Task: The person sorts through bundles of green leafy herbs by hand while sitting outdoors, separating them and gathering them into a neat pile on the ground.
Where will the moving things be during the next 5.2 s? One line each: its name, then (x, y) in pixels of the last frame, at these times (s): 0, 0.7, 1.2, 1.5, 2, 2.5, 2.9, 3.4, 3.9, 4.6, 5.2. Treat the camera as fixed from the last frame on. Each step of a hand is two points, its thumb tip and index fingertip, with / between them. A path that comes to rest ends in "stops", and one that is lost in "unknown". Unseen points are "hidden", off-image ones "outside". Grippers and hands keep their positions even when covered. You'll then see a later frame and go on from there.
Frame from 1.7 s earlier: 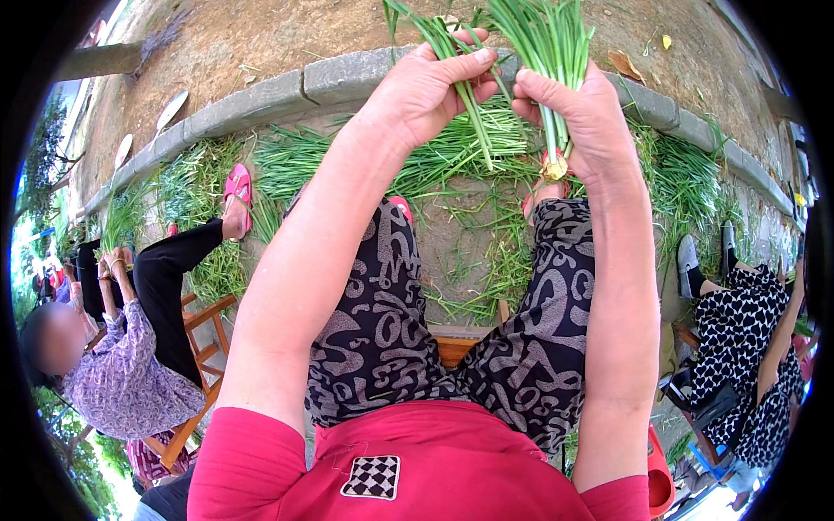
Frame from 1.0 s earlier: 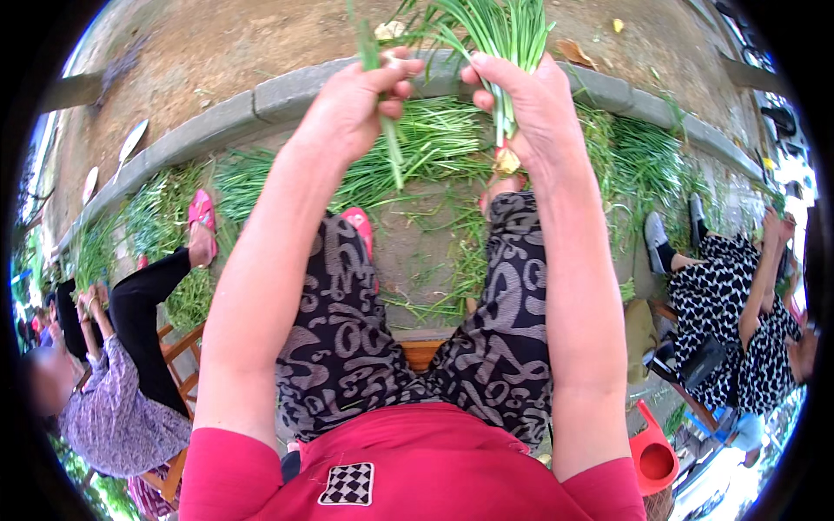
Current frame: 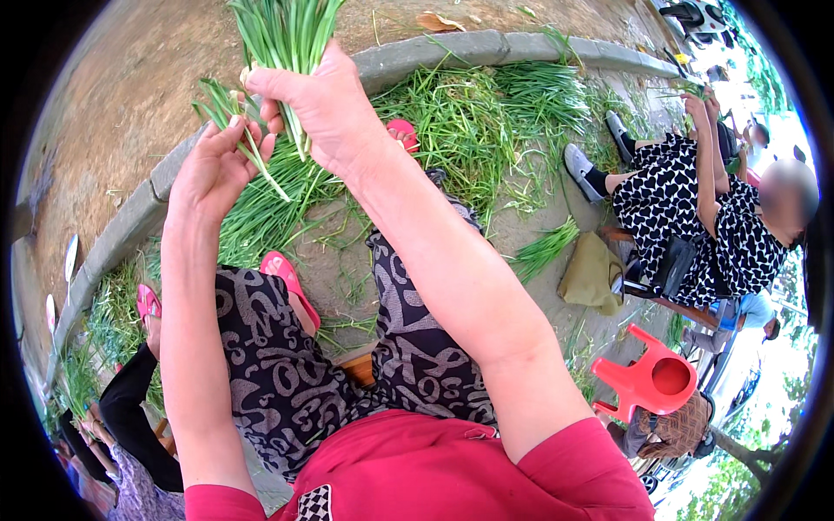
bunch of green chives: (289, 46) (285, 66) (286, 59) (279, 61) (351, 32) (297, 57) (273, 71) (310, 61) (318, 60) (252, 92) (206, 112)
few chive stalks: (245, 137) (231, 140) (236, 144) (230, 148) (238, 157) (235, 123) (232, 109) hidden hidden hidden hidden
left hand: (238, 119)/(247, 107) (231, 121)/(238, 99) (235, 117)/(245, 111) (241, 115)/(243, 108) (254, 124)/(259, 111) (215, 103)/(241, 88) (217, 98)/(231, 91) (244, 117)/(256, 104) (313, 191)/(310, 190) (211, 78)/(280, 78) (204, 84)/(212, 72)
right hand: (254, 76)/(270, 60) (256, 73)/(257, 88) (242, 99)/(253, 89) (244, 105)/(258, 87) (300, 52)/(314, 45) (273, 85)/(280, 73) (259, 114)/(259, 88) (285, 88)/(295, 74) (298, 85)/(306, 75) (240, 139)/(243, 123) (306, 39)/(270, 79)

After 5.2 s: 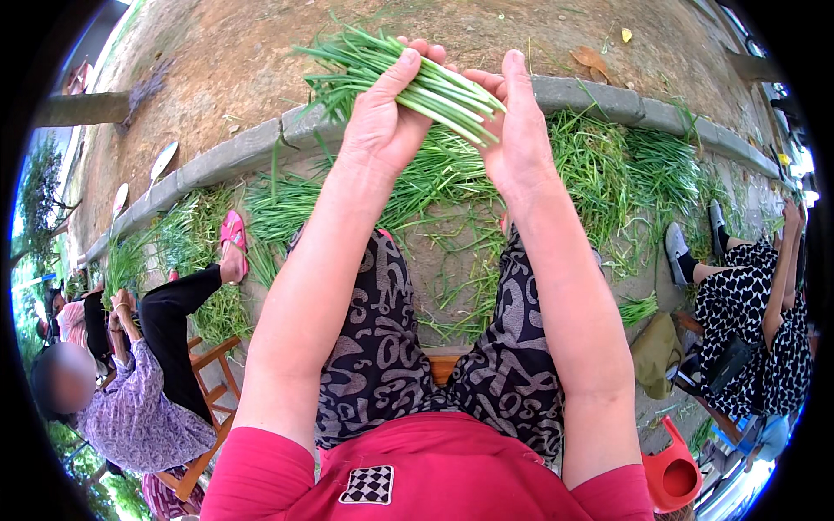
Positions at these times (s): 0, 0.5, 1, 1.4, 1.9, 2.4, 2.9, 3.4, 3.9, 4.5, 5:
bunch of green chives: (404, 78) (413, 83) (411, 84) (406, 84) (386, 111) (413, 123) (567, 136) (455, 99) (420, 102) (205, 200) (297, 293)
left hand: (412, 52)/(418, 44) (431, 66)/(427, 53) (450, 92)/(456, 89) (425, 69)/(433, 69) (367, 66)/(364, 56) (300, 83)/(295, 73) (307, 86)/(308, 79) (475, 98)/(491, 127) (407, 76)/(417, 78) (193, 194)/(196, 192) (308, 307)/(307, 307)
right hand: (519, 56)/(469, 76) (533, 49)/(499, 59) (425, 149)/(438, 105) (437, 150)/(440, 126) (462, 181)/(454, 158) (533, 187)/(525, 165) (576, 162)/(590, 154) (478, 140)/(493, 123) (409, 141)/(423, 88) (462, 120)/(466, 94) (481, 127)/(484, 106)

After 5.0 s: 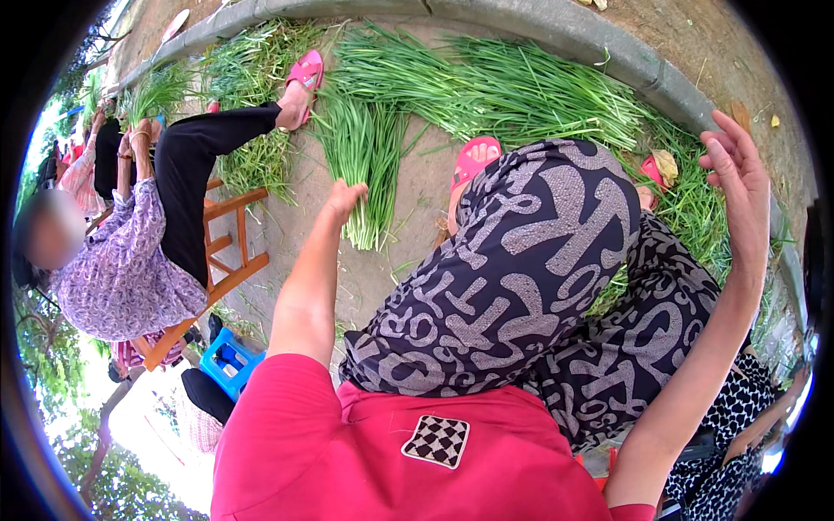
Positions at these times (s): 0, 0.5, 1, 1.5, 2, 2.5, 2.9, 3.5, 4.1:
left hand: (367, 183)/(366, 182) (358, 215)/(349, 206) (370, 169)/(359, 158) (548, 25)/(546, 18) (563, 118)/(562, 116) (556, 138)/(555, 116) (573, 141)/(578, 132) (571, 143)/(584, 127) (569, 144)/(579, 133)
right hand: (715, 142)/(714, 120) (708, 143)/(707, 121) (688, 146)/(685, 120) (714, 168)/(715, 144) (738, 223)/(739, 200) (737, 253)/(746, 224) (737, 256)/(746, 226) (742, 262)/(749, 235) (739, 267)/(749, 239)

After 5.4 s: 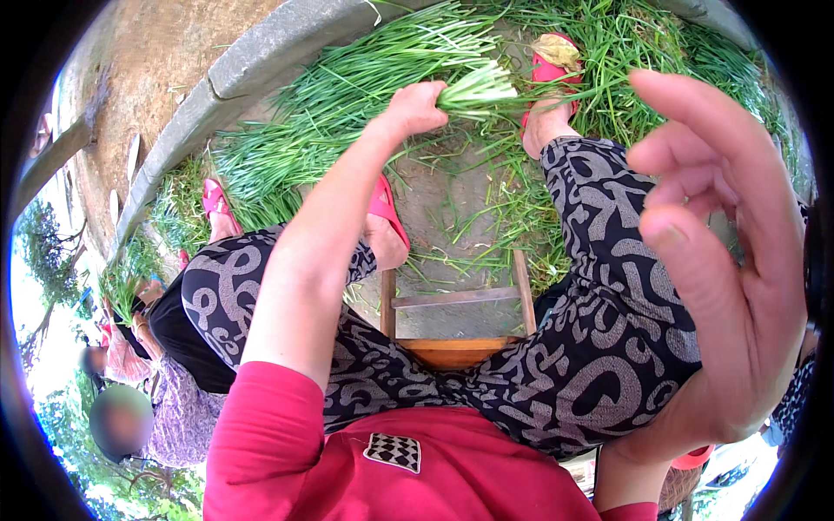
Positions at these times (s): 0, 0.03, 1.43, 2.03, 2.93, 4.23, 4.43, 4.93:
thick bunch of green chives: (410, 107) (409, 104) (141, 179) (290, 280) (182, 194) (192, 241) (211, 234) (195, 186)
small bunch of chive stalks: hidden hidden hidden hidden outside (587, 67) (595, 83) (665, 61)
left hand: (441, 114)/(443, 97) (439, 110)/(442, 93) (121, 67)/outside (416, 162)/(434, 48) (198, 64)/(245, 31) (284, 189)/(308, 109) (318, 180)/(333, 116) (230, 108)/(259, 88)
right hand: (662, 211)/(664, 87) (660, 210)/(659, 85) (599, 35)/outside unknown

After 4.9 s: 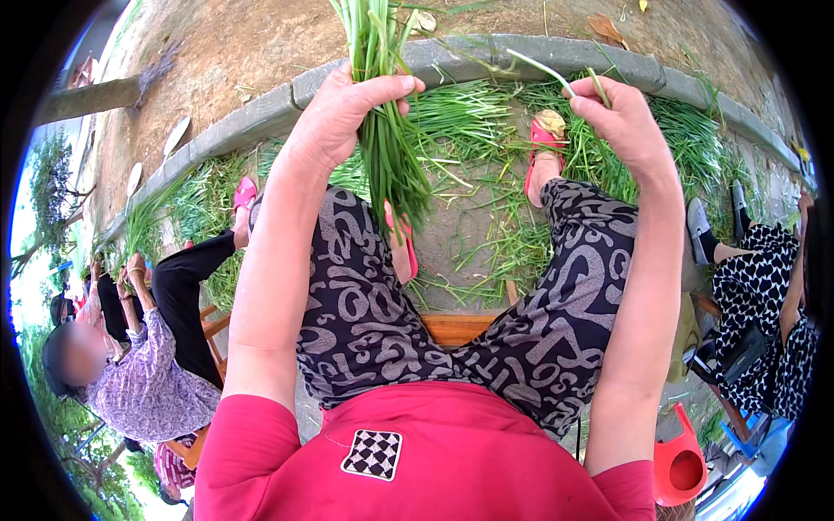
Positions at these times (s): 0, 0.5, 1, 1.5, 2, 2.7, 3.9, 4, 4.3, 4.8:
thick bunch of green chives: (380, 104) (408, 104) (432, 108) (401, 105) (386, 103) (424, 111) (396, 114) (387, 109) (415, 109) (447, 107)
small bunch of chive stalks: (586, 104) (560, 97) (529, 101) (615, 104) (622, 116) (539, 110) (648, 116) (658, 128) (592, 104) (543, 104)
left hand: (414, 83)/(417, 85) (442, 85)/(444, 84) (473, 98)/(473, 92) (436, 91)/(432, 85) (415, 79)/(411, 80) (464, 97)/(456, 87) (432, 101)/(426, 89) (426, 91)/(420, 82) (458, 97)/(451, 85) (492, 103)/(485, 99)
right hand: (578, 92)/(575, 88) (552, 50)/(532, 47) (486, 48)/(490, 67) (652, 43)/(634, 33) (626, 46)/(610, 37) (486, 63)/(485, 60) (709, 85)/(704, 80) (710, 80)/(705, 77) (566, 33)/(561, 39) (505, 29)/(511, 35)

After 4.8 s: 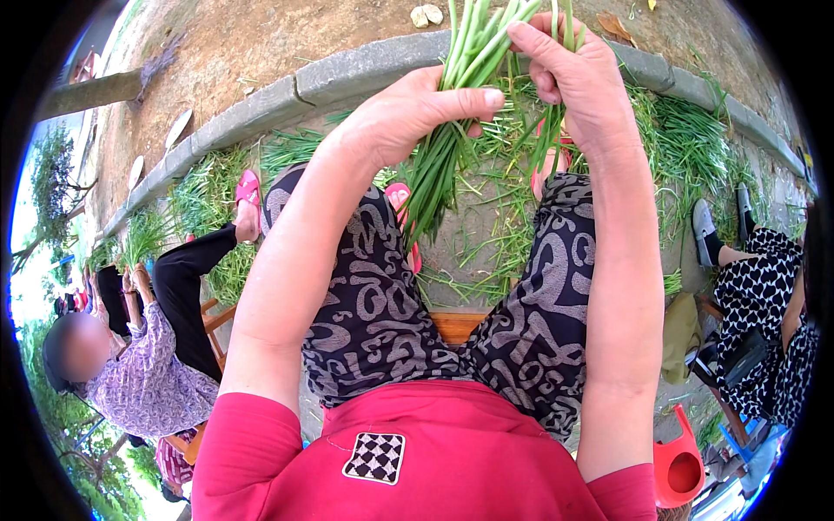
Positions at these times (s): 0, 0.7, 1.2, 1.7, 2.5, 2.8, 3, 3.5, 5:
thick bunch of green chives: (456, 104) (441, 98) (434, 93) (385, 97) (445, 104) (413, 102) (396, 99) (452, 106) (390, 102)
small bunch of chive stalks: (554, 104) (565, 93) (581, 93) (680, 135) (567, 84) (631, 109) (674, 134) (551, 103) (636, 116)
left hand: (503, 102)/(495, 97) (472, 64)/(480, 67) (459, 63)/(465, 50) (405, 62)/(411, 52) (488, 87)/(491, 75) (448, 81)/(455, 71) (430, 74)/(435, 64) (495, 98)/(500, 87) (409, 62)/(417, 54)
right hand: (517, 27)/(523, 34) (559, 16)/(549, 20) (619, 20)/(604, 21) (727, 112)/(722, 106) (594, 5)/(582, 8) (692, 71)/(686, 70) (726, 106)/(722, 102) (515, 28)/(511, 31) (667, 58)/(666, 54)

